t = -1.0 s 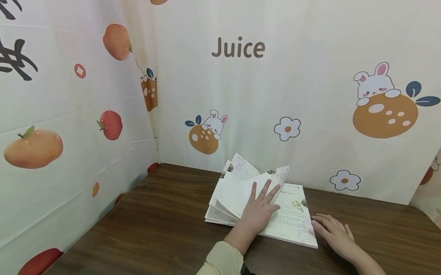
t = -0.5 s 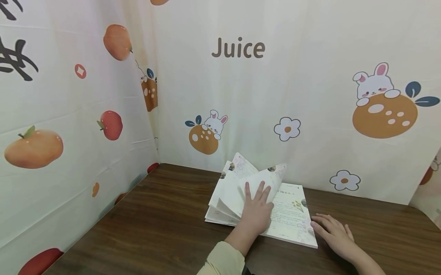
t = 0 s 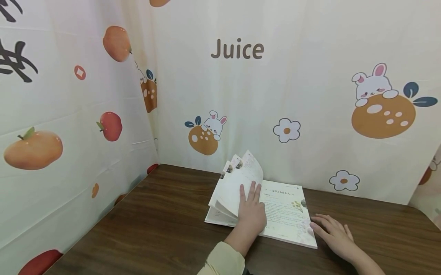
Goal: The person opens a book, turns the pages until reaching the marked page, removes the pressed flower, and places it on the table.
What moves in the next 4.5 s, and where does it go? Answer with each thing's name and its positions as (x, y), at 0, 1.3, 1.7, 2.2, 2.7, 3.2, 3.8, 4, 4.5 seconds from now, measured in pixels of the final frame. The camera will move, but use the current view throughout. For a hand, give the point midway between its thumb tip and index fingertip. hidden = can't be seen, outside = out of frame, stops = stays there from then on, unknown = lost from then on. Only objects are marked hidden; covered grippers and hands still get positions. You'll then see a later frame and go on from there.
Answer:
small yellow pressed flower: (297, 205) (297, 205) (297, 204) (301, 203) (323, 207) (324, 211) stops
right hand: (313, 222) (309, 215) (307, 213) (313, 211) (335, 215) (318, 220) (298, 235) (303, 225) unknown

